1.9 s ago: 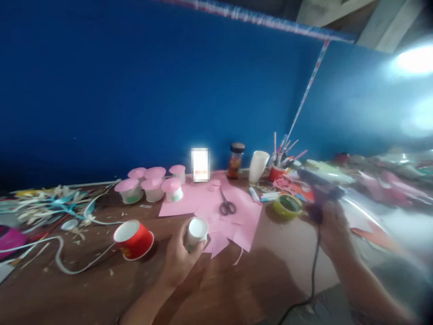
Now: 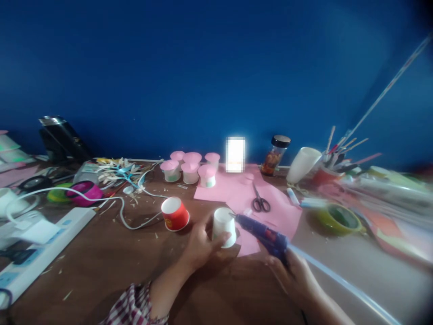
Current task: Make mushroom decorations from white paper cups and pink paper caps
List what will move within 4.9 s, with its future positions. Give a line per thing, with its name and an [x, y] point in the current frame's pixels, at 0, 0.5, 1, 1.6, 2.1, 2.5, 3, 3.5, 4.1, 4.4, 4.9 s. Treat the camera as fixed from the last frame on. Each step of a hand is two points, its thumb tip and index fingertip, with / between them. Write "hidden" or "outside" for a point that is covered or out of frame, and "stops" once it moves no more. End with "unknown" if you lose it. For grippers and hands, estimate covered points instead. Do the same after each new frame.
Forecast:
white paper cup with green print: [224, 227] [224, 226] [223, 225] [218, 220] [218, 219] [221, 220] [223, 222] [223, 223] [223, 222] [223, 222] [219, 219]
blue hot glue gun: [267, 236] [266, 237] [267, 240] [271, 234] [271, 232] [271, 226] [271, 225] [269, 224] [275, 222] [272, 223] [272, 239]
left hand: [230, 234]/[226, 213] [230, 235]/[227, 214] [229, 233]/[224, 212] [225, 226]/[213, 206] [224, 225]/[214, 206] [227, 229]/[217, 207] [228, 231]/[219, 207] [228, 229]/[219, 207] [227, 229]/[218, 207] [227, 229]/[219, 209] [224, 225]/[214, 207]
right hand: [268, 254]/[266, 248] [267, 256]/[265, 242] [269, 258]/[267, 249] [275, 256]/[270, 254] [277, 252]/[277, 262] [276, 249]/[275, 262] [276, 248]/[276, 261] [274, 245]/[271, 255] [277, 245]/[274, 255] [275, 245]/[272, 254] [277, 258]/[275, 260]

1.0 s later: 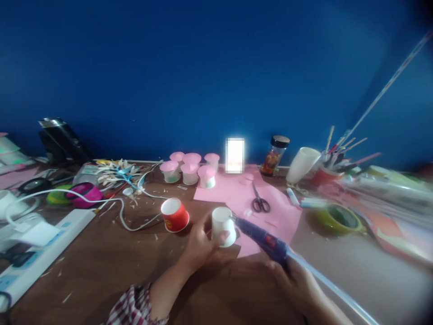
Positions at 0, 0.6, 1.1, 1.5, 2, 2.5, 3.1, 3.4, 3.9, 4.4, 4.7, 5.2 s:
blue hot glue gun: [267, 241] [272, 235] [272, 233] [272, 227] [272, 226] [270, 225] [276, 222] [273, 224] [272, 240] [270, 235] [273, 227] [276, 222]
left hand: [229, 234]/[224, 213] [224, 227]/[213, 207] [224, 226]/[213, 207] [227, 230]/[217, 208] [228, 232]/[219, 208] [228, 230]/[219, 208] [227, 230]/[218, 208] [227, 230]/[218, 210] [224, 226]/[213, 208] [224, 226]/[215, 209] [227, 230]/[214, 209] [227, 230]/[218, 209]
right hand: [269, 259]/[267, 250] [275, 257]/[270, 254] [277, 253]/[277, 263] [276, 250]/[275, 263] [275, 249]/[276, 262] [274, 246]/[271, 256] [277, 246]/[274, 256] [275, 246]/[272, 255] [277, 259]/[276, 261] [274, 255]/[271, 253] [276, 247]/[274, 253] [278, 244]/[277, 260]

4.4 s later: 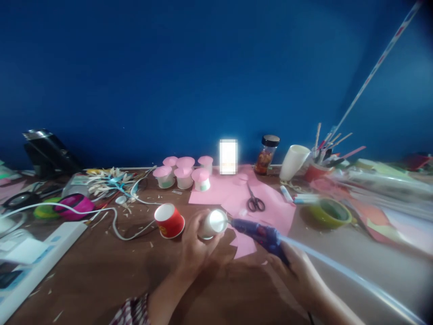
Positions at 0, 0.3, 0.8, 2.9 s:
white paper cup with green print: [214, 224] [215, 224] [217, 224] [221, 217]
blue hot glue gun: [261, 234] [262, 226] [265, 221] [336, 205]
left hand: [219, 228]/[209, 211] [222, 232]/[209, 211] [222, 232]/[212, 211] [225, 221]/[216, 205]
right hand: [269, 253]/[266, 252] [269, 245]/[268, 252] [271, 242]/[271, 258] unknown

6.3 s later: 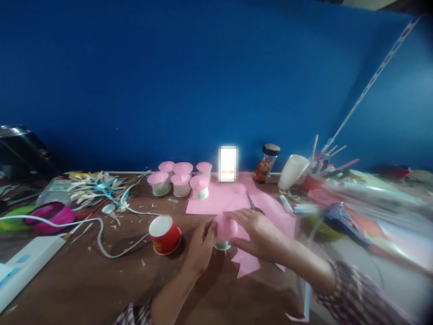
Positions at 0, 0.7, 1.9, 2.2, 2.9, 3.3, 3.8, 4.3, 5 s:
white paper cup with green print: [222, 240] [224, 240] [224, 241] [223, 240] [225, 242] [224, 245] [224, 244] [213, 195] [159, 155]
pink paper cap: [225, 227] [225, 227] [226, 228] [225, 228] [228, 229] [227, 230] [227, 228] [218, 181] [161, 146]
left hand: [216, 220]/[220, 219] [216, 221]/[220, 219] [217, 221]/[221, 221] [217, 221]/[221, 221] [219, 222]/[223, 219] [218, 223]/[223, 220] [216, 222]/[222, 229] [210, 221]/[213, 215] [218, 233]/[219, 221]
right hand: [232, 238]/[224, 214] [234, 223]/[227, 210] [233, 223]/[227, 209] [232, 225]/[227, 210] [234, 251]/[230, 204] [233, 245]/[227, 207] [234, 243]/[227, 206] [221, 194]/[224, 165] [163, 156]/[171, 135]

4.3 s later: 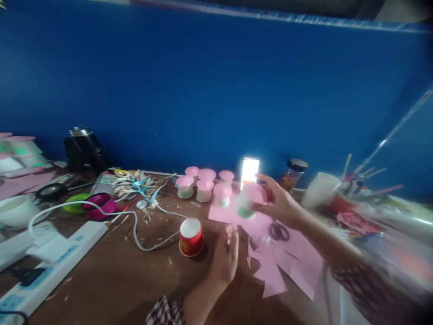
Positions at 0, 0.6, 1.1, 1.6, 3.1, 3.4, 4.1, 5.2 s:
white paper cup with green print: [247, 206] [196, 163] [189, 168] stops
pink paper cap: [254, 192] [197, 154] [188, 159] stops
left hand: [237, 230]/[236, 225] [245, 244]/[245, 231] [248, 241]/[249, 232] [248, 240]/[249, 232] [246, 243]/[244, 231] [247, 243]/[244, 232] [248, 244]/[251, 242] [253, 243]/[252, 253]
right hand: [251, 205]/[253, 176] [194, 162]/[201, 143] [186, 167]/[192, 149] [184, 165]/[191, 148] [262, 190]/[263, 186] unknown

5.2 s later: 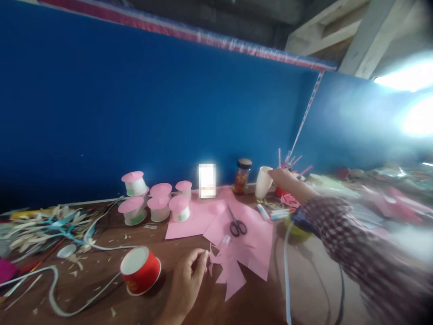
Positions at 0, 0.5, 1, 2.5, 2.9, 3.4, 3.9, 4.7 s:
white paper cup: [265, 177] [266, 176] [242, 188] [193, 248] stops
white and blue glue stick: [263, 212] [263, 212] hidden [257, 213] [276, 244] [276, 261] [264, 271] [267, 275]
small clear glue stick cap: [226, 240] [226, 240] [226, 240] [226, 240] [232, 242] [241, 245] [246, 251] [250, 259]
left hand: [208, 251]/[210, 261] [207, 251]/[211, 257] [209, 254]/[200, 235] [220, 289]/[210, 261] [234, 241]/[237, 235] [242, 239]/[243, 240] [249, 248]/[243, 245] [259, 261]/[253, 256]
right hand: [268, 179]/[268, 175] [268, 175]/[269, 170] [257, 192]/[253, 195] [259, 216]/[253, 213] [283, 251]/[270, 242] [281, 269]/[270, 260] [275, 289]/[263, 275] [275, 291]/[268, 289]

